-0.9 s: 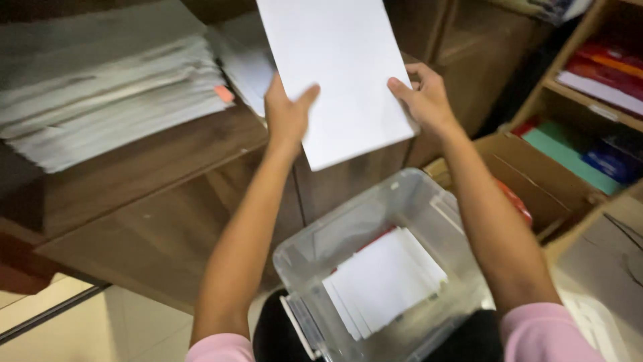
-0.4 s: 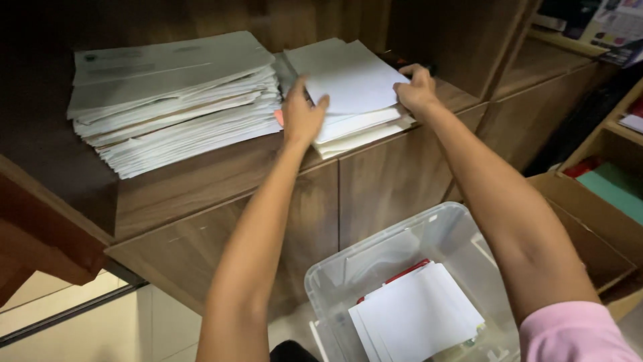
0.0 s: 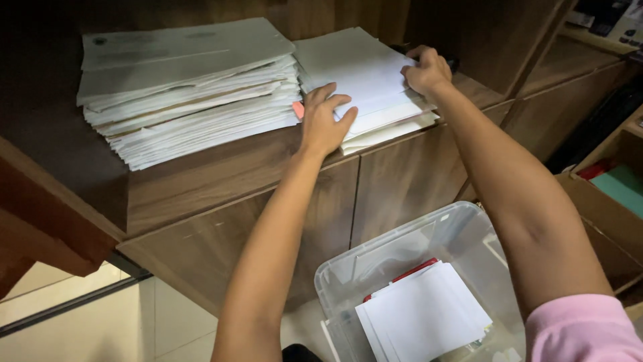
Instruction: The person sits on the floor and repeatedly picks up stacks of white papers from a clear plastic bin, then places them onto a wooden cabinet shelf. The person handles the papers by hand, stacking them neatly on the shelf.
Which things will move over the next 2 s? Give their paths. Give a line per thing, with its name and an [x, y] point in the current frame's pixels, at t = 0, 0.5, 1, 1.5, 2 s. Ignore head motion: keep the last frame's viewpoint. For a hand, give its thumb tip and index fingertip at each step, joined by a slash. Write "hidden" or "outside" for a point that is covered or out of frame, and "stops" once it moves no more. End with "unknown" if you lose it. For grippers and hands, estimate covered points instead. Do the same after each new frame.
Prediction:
stack of white papers: [354, 72] [350, 70] [356, 71] [374, 85] [374, 85]
left hand: [355, 111]/[349, 98] [353, 98]/[330, 82] [362, 100]/[340, 83] [362, 106]/[346, 82] [458, 256]/[457, 253]
right hand: [404, 72]/[413, 56] [398, 63]/[413, 56] [403, 62]/[413, 63] [522, 144]/[519, 148] [459, 291]/[466, 292]

